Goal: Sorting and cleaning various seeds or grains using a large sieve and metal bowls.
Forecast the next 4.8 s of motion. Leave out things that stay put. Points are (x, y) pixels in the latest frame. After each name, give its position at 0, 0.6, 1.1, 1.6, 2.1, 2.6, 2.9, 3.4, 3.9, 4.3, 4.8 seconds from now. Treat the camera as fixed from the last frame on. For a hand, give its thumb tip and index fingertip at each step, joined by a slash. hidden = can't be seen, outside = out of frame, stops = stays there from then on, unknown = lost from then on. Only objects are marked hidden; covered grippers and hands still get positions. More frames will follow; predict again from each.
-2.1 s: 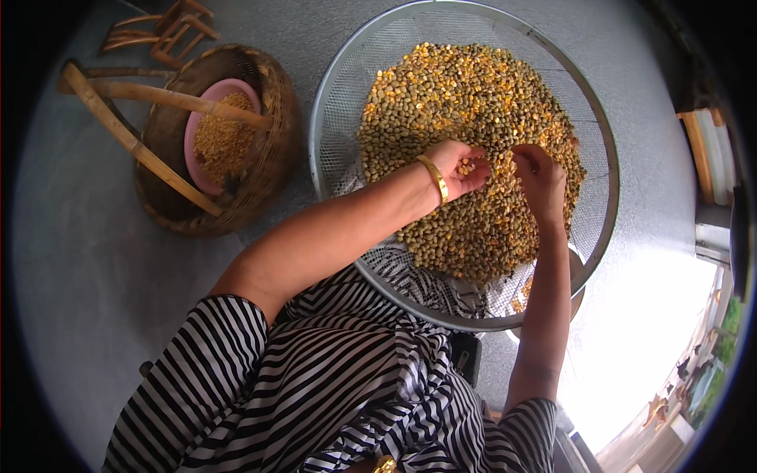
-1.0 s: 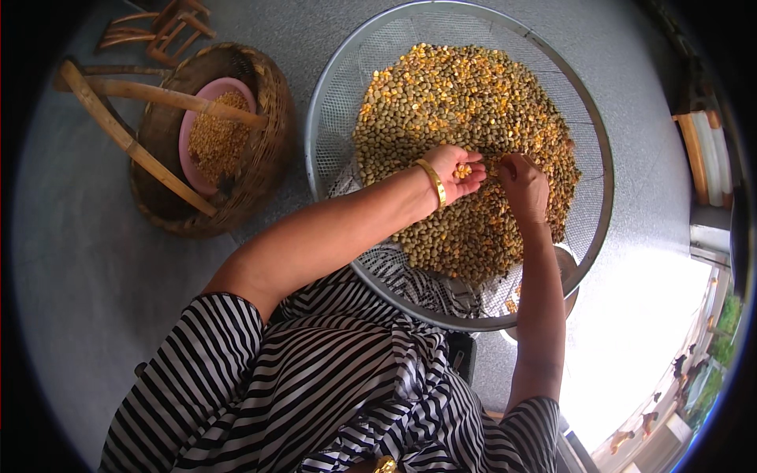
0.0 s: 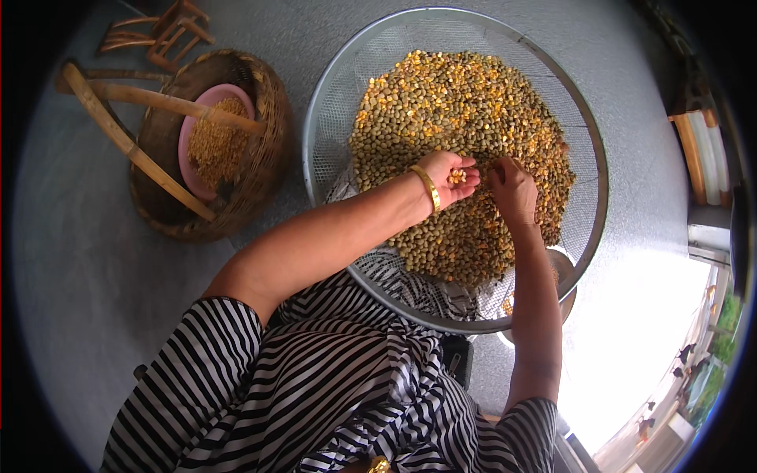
handful of yellow corn kernels: (457, 177) (456, 175) (455, 176) (456, 177) (442, 169) (454, 179) (454, 173) (453, 174) (428, 128) stops
left hand: (462, 161)/(473, 164) (462, 159)/(473, 162) (459, 159)/(471, 161) (460, 161)/(471, 163) (447, 154)/(460, 156) (457, 160)/(469, 167) (457, 156)/(469, 161) (457, 158)/(468, 162) (425, 110)/(437, 109) stops
right hand: (495, 171)/(499, 167) (504, 172)/(506, 166) (493, 170)/(497, 164) (485, 172)/(486, 163) (482, 176)/(485, 171) (509, 168)/(512, 165) (499, 174)/(500, 171) (490, 171)/(496, 169) (453, 183)/(467, 145) (454, 204)/(443, 194) (458, 171)/(461, 167)

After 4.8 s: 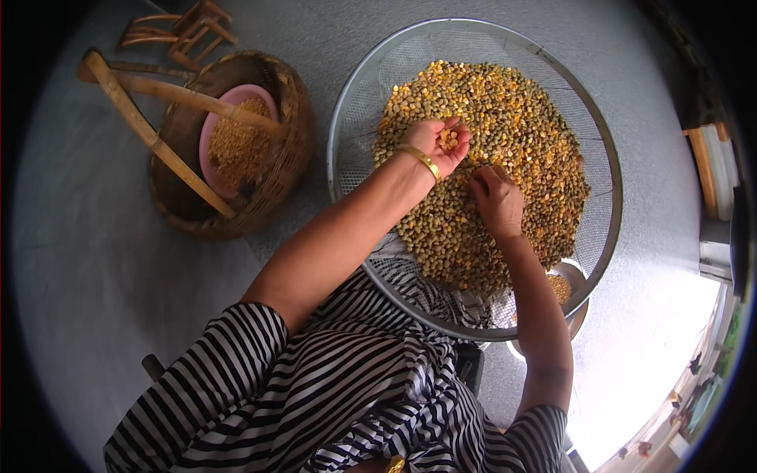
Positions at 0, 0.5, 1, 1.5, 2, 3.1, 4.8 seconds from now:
handful of yellow corn kernels: (447, 140) (454, 141) (453, 143) (453, 186) (435, 242) (438, 246) (434, 240)
left hand: (443, 123)/(456, 122) (449, 123)/(462, 123) (450, 126)/(462, 125) (457, 165)/(472, 166) (440, 223)/(452, 225) stops
right hand: (477, 181)/(480, 176) (473, 178)/(477, 169) (485, 177)/(487, 171) (482, 177)/(485, 172) (464, 220)/(460, 218) (479, 203)/(478, 197) (488, 177)/(490, 171)

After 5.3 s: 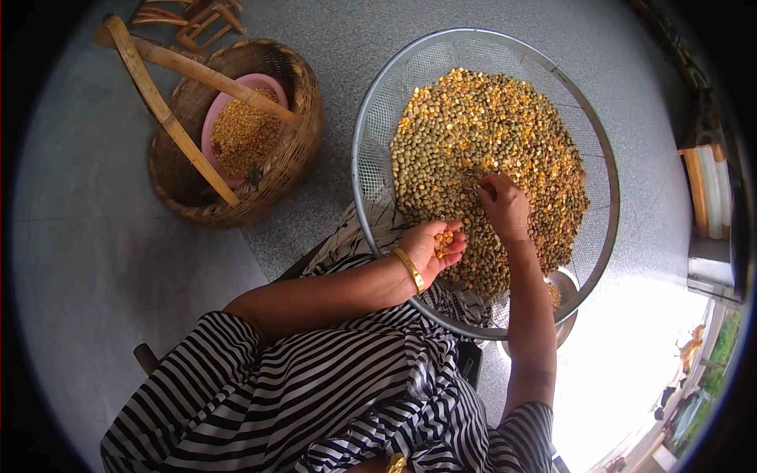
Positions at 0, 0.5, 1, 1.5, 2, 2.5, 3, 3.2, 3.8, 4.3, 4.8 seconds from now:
right hand: (483, 189)/(486, 185) (476, 207)/(475, 203) (479, 183)/(481, 179) (487, 182)/(488, 180) (479, 188)/(482, 185) (481, 194)/(480, 192) (478, 183)/(482, 180) (479, 184)/(483, 181) (480, 178)/(498, 147) (474, 230)/(458, 221) (479, 179)/(482, 175)

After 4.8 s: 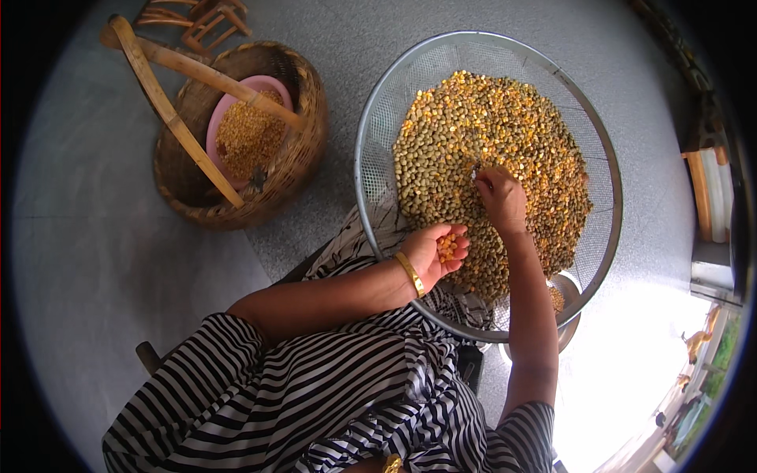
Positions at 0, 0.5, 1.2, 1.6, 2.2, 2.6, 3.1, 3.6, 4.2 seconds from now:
right hand: (482, 181)/(485, 178) (483, 205)/(482, 202) (504, 197)/(504, 194) (501, 205)/(501, 198) (490, 207)/(492, 201) (479, 219)/(477, 214) (490, 196)/(491, 188) (483, 203)/(481, 198) (481, 190)/(486, 185)

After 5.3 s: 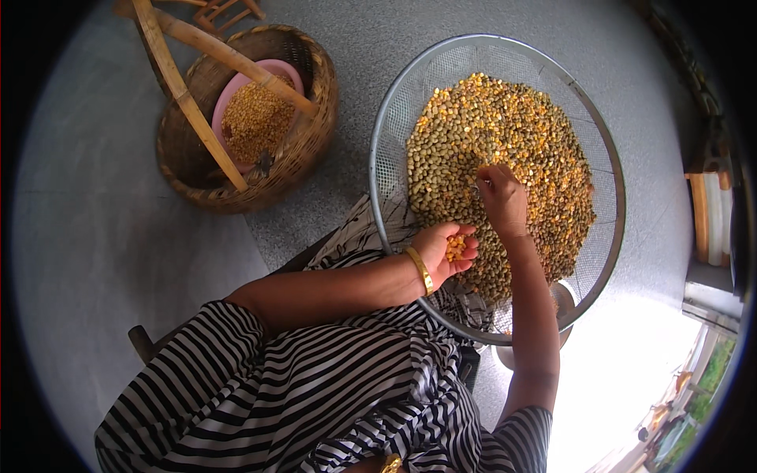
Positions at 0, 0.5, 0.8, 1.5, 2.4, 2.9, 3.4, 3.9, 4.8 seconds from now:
right hand: (483, 180)/(485, 176) (487, 182)/(489, 179) (475, 214)/(472, 210) (481, 205)/(484, 203) (475, 208)/(478, 204) (475, 177)/(479, 174) (489, 180)/(492, 175) (482, 189)/(484, 185) (479, 194)/(481, 190)

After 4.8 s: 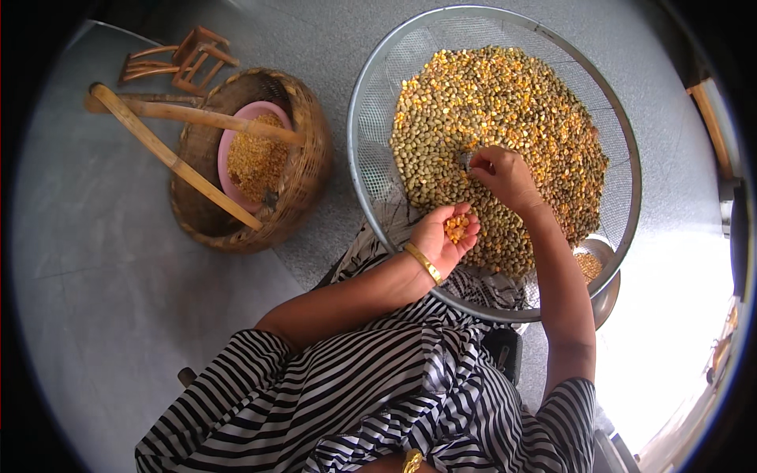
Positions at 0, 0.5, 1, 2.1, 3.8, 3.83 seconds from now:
handful of yellow corn kernels: (457, 228) (456, 227) (457, 228) (460, 223) (447, 186) (448, 182)
left hand: (455, 206)/(466, 208) (454, 206)/(466, 208) (455, 207)/(466, 209) (447, 202)/(470, 201) (428, 173)/(455, 164) (426, 168)/(456, 157)
right hand: (478, 171)/(479, 166) (481, 172)/(483, 169) (477, 176)/(477, 171) (471, 174)/(475, 169) (484, 148)/(452, 149) (482, 152)/(449, 150)

